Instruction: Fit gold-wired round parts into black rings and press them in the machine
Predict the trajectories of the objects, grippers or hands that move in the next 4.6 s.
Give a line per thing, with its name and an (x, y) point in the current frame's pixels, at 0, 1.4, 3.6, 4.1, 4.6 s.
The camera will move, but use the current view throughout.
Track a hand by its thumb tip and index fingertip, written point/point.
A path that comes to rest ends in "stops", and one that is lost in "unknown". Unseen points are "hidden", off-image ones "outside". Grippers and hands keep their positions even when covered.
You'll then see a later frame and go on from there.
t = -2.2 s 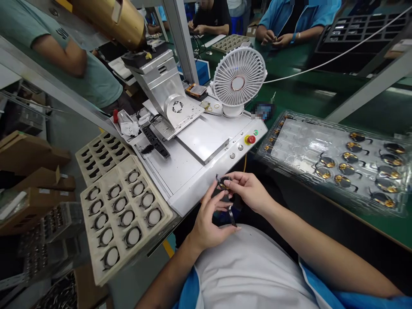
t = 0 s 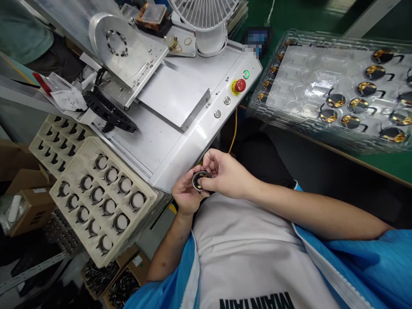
black watch ring: (202, 181) (199, 171) hidden hidden hidden
black watch ring: (64, 189) (64, 189) (41, 185) outside hidden
gold-wired round part: (202, 180) (199, 171) hidden hidden hidden
left hand: (208, 193)/(190, 173) (203, 182)/(187, 164) (44, 190)/(53, 189) (33, 189)/(38, 187) unknown
right hand: (201, 183)/(205, 168) (201, 86)/(212, 89) unknown

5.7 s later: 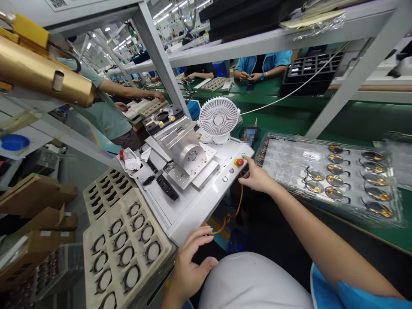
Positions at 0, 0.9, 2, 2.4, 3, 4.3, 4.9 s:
black watch ring: hidden (226, 231) (226, 247) (220, 249) (216, 251) (212, 237) (213, 241)
gold-wired round part: (314, 175) (296, 180) (224, 219) (221, 223) (202, 219) (221, 227) (213, 239)
left hand: (215, 258)/(212, 238) (231, 236)/(225, 221) (232, 264)/(223, 223) (217, 260)/(220, 223) (221, 265)/(203, 222) (214, 251)/(206, 226) (220, 255)/(204, 231)
right hand: (239, 179)/(243, 156) (286, 183)/(286, 179) (226, 219)/(216, 214) (224, 223)/(225, 228) (218, 176)/(226, 177) (217, 228)/(227, 227) (213, 244)/(220, 233)

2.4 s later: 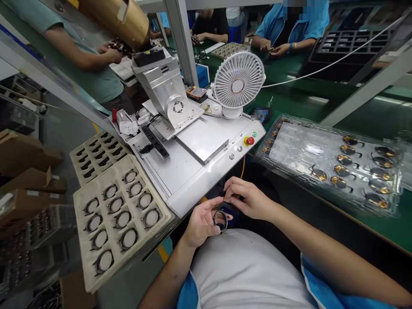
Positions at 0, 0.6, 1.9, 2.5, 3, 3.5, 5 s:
black watch ring: (220, 221) (215, 223) (214, 210) (214, 213) (215, 213) (216, 212) (212, 203)
gold-wired round part: (226, 197) (207, 191) (228, 200) (220, 211) (218, 211) (217, 212) (212, 204)
left hand: (219, 230)/(222, 198) (222, 235)/(205, 195) (217, 222)/(209, 199) (221, 226)/(207, 203) (220, 227)/(205, 204) (222, 226)/(208, 205) (221, 214)/(206, 190)
right hand: (228, 197)/(228, 203) (226, 151)/(234, 154) (224, 201)/(231, 202) (217, 216)/(224, 206) (215, 215)/(223, 206) (210, 214)/(225, 212) (223, 157)/(230, 161)

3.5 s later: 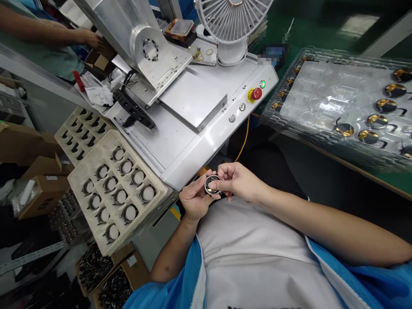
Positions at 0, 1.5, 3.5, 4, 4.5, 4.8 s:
black watch ring: (212, 185) (211, 174) hidden hidden hidden hidden
black watch ring: (102, 171) (102, 171) (102, 171) (102, 176) (81, 166) outside
gold-wired round part: (212, 185) (211, 174) hidden hidden hidden hidden
left hand: (221, 197)/(203, 178) (219, 185)/(200, 162) (217, 193)/(215, 184) (109, 180)/(103, 172) (79, 174)/(86, 176) (21, 154)/(32, 158)
right hand: (204, 188)/(222, 183) (217, 119)/(227, 124) unknown

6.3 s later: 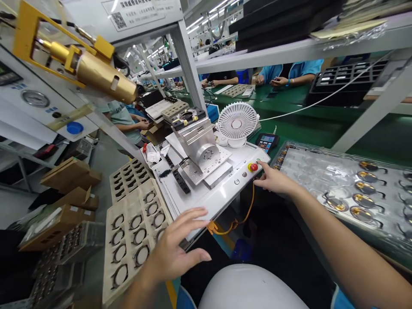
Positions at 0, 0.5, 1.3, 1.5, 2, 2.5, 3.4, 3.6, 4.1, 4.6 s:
black watch ring: (237, 202) (240, 235) (237, 238) (241, 251) (233, 252) (223, 238) (239, 248) (240, 248) (224, 234) (226, 238)
gold-wired round part: (336, 204) (336, 204) (340, 196) (271, 214) (239, 219) (224, 212) (232, 215) (235, 215) (235, 223) (227, 237)
left hand: (209, 250)/(211, 221) (239, 245)/(237, 224) (240, 245)/(236, 228) (238, 261)/(244, 229) (236, 269)/(232, 222) (222, 248)/(224, 215) (249, 269)/(234, 225) (246, 265)/(239, 228) (228, 246)/(221, 223) (229, 255)/(218, 226)
right hand: (255, 181)/(257, 161) (238, 261)/(236, 220) (325, 200)/(324, 199) (276, 214)/(273, 219) (240, 217)/(232, 216) (233, 176)/(236, 177) (232, 212)/(233, 214) (229, 218)/(233, 218) (230, 225)/(238, 226) (225, 242)/(232, 232)

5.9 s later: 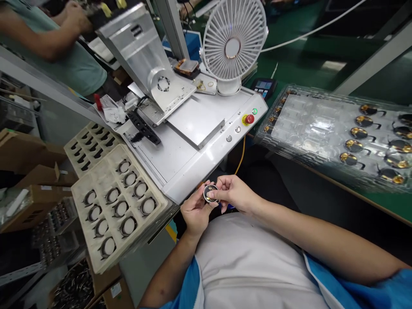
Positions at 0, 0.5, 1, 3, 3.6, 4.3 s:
black watch ring: (123, 167) (123, 167) (123, 167) (90, 183) outside outside
left hand: (216, 201)/(203, 185) (220, 204)/(207, 185) (221, 199)/(203, 177) (88, 197)/(94, 194) outside/(117, 20) (168, 161)/(152, 107)
right hand: (203, 198)/(218, 193) (219, 118)/(227, 122) (209, 196)/(222, 194) (198, 32)/(194, 20) outside (245, 142)/(250, 116)

